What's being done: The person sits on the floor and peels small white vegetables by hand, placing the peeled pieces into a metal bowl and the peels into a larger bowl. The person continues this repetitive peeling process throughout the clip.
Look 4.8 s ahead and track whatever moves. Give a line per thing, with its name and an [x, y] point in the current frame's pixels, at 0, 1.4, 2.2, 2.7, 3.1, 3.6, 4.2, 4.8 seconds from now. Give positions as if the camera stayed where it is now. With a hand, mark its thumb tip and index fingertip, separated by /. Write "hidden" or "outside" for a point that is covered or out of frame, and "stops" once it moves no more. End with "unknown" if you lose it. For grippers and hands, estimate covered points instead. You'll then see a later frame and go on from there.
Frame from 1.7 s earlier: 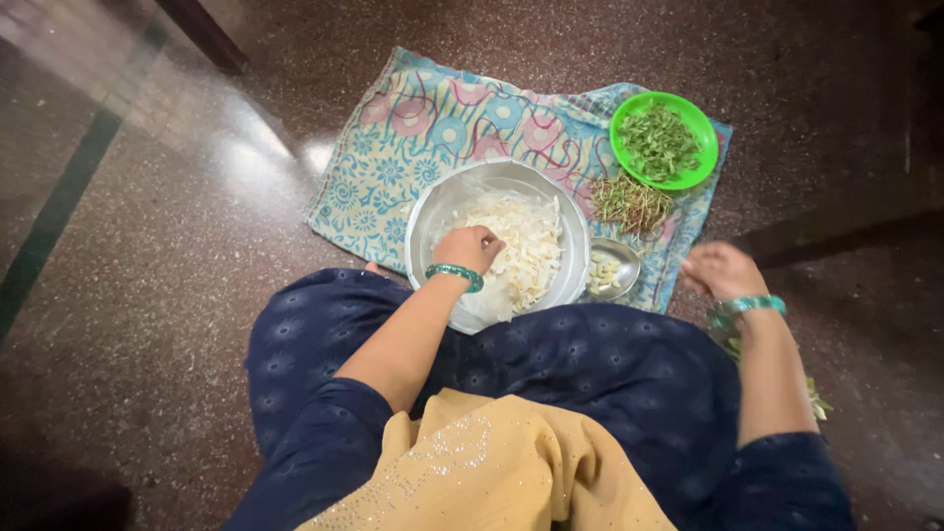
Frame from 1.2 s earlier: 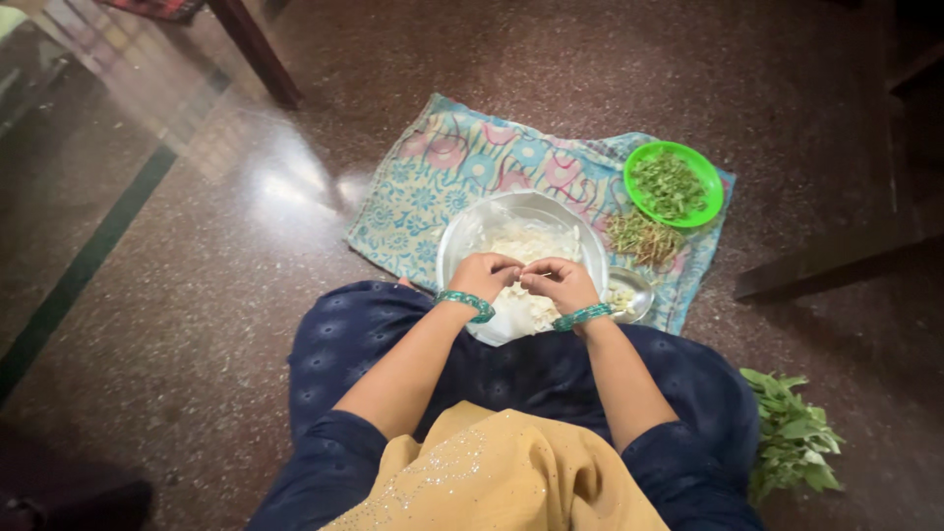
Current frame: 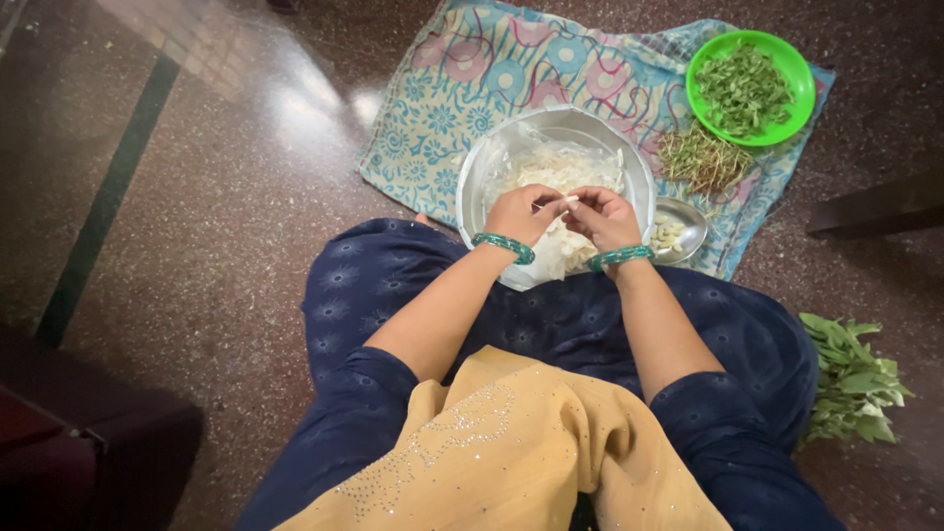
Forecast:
left hand: [564, 204]/[559, 200] [556, 191]/[556, 184] [552, 196]/[550, 195] [559, 205]/[555, 201] [548, 192]/[558, 186] [557, 202]/[556, 192] [551, 196]/[550, 193] [547, 189]/[551, 193]
right hand: [574, 204]/[573, 197] [573, 192]/[574, 185] [570, 200]/[569, 190] [579, 188]/[574, 180] [585, 184]/[579, 183] [572, 190]/[568, 193] stops

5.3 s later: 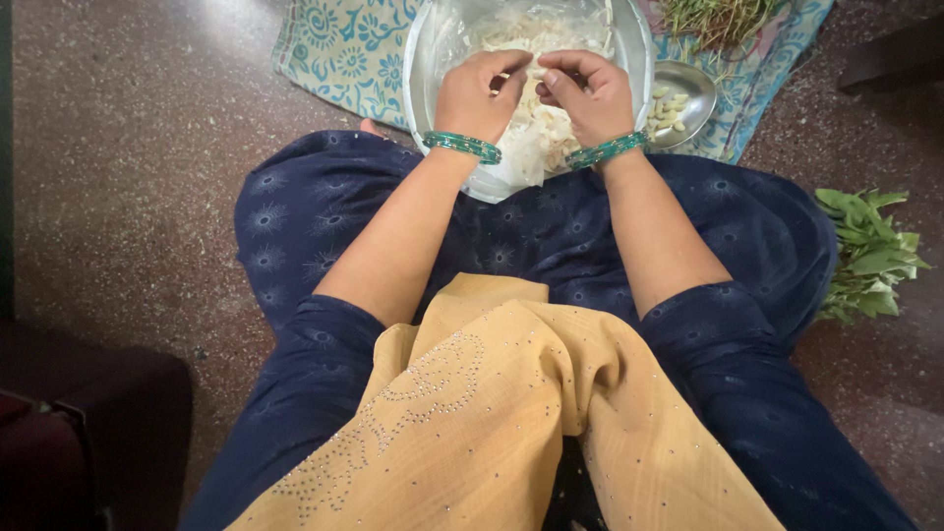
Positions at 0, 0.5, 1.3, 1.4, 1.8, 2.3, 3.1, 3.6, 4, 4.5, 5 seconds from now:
left hand: [523, 77]/[524, 64] [529, 77]/[526, 70] [528, 81]/[525, 73] [527, 79]/[524, 73] [533, 77]/[527, 72] [512, 59]/[518, 61] [521, 70]/[527, 76] [520, 68]/[524, 74] [503, 47]/[514, 61] [494, 76]/[499, 63] [500, 89]/[506, 84]
right hand: [549, 75]/[545, 60] [543, 75]/[542, 59] [539, 85]/[540, 71] [538, 88]/[539, 74] [545, 77]/[544, 66] [553, 68]/[552, 51] [546, 81]/[550, 62] [545, 75]/[542, 58] [555, 82]/[565, 36] [698, 80]/[694, 55] [550, 96]/[561, 84]

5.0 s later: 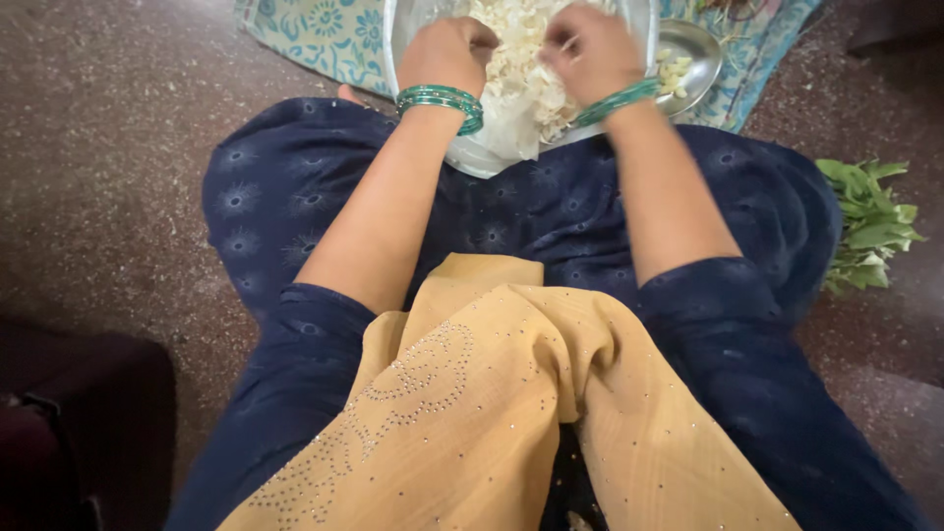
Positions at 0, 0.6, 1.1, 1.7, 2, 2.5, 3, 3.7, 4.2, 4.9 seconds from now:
left hand: [484, 47]/[491, 41] [480, 43]/[485, 39] [500, 41]/[492, 40] [496, 35]/[495, 33] [498, 43]/[501, 36] [502, 49]/[502, 45] [507, 49]/[506, 47] [518, 46]/[508, 45] [516, 31]/[523, 20] [513, 16]/[514, 25]
right hand: [539, 55]/[552, 41] [505, 94]/[503, 84] [498, 49]/[514, 25] outside outside [789, 100]/[782, 108] [757, 133]/[759, 139] outside [534, 43]/[534, 30] [532, 29]/[534, 14]

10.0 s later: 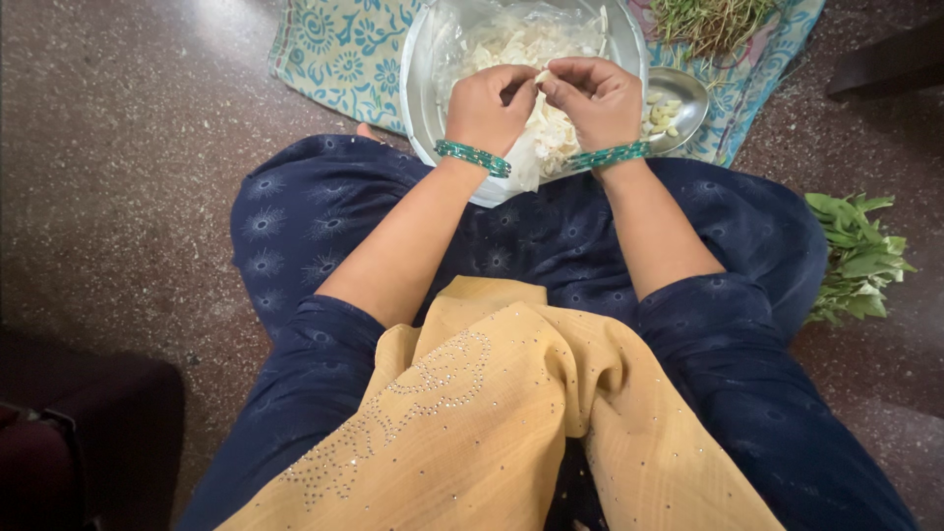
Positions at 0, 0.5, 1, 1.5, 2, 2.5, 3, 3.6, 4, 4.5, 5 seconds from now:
small white garlic clove: [543, 77] [535, 89] [537, 82] [536, 72] [556, 63] [560, 68] [546, 72] stops
left hand: [532, 83]/[535, 73] [528, 99]/[527, 94] [521, 88]/[529, 97] [528, 84]/[527, 81] [534, 102]/[535, 101] [541, 99]/[525, 88] [536, 75]/[531, 71] [526, 58]/[533, 56] [528, 74]/[527, 67] stops
right hand: [549, 83]/[553, 66] [545, 95]/[544, 85] [545, 92]/[550, 73] [548, 86]/[543, 63] [567, 70]/[561, 56] [569, 69]/[560, 60] [556, 74]/[545, 69] [563, 74]/[553, 60] [558, 72]/[549, 61] [553, 74]/[550, 60] [549, 72]/[540, 65]

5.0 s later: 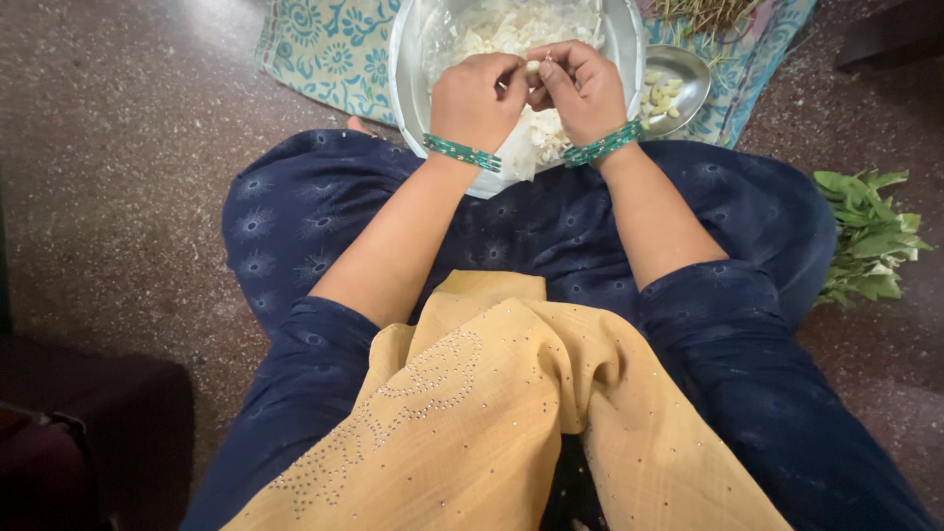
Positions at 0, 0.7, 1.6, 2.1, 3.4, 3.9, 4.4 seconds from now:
small white garlic clove: [533, 66] [536, 70] [551, 64] [546, 53] hidden hidden hidden
left hand: [520, 72]/[521, 67] [521, 70]/[521, 65] [497, 55]/[509, 59] [539, 70]/[532, 55] [481, 70]/[488, 64] [503, 114]/[506, 101] [477, 90]/[481, 68]
right hand: [543, 66]/[534, 58] [548, 66]/[537, 58] [559, 72]/[552, 43] [553, 65]/[557, 47] [700, 61]/[689, 70] [537, 102]/[525, 84] [561, 58]/[564, 54]

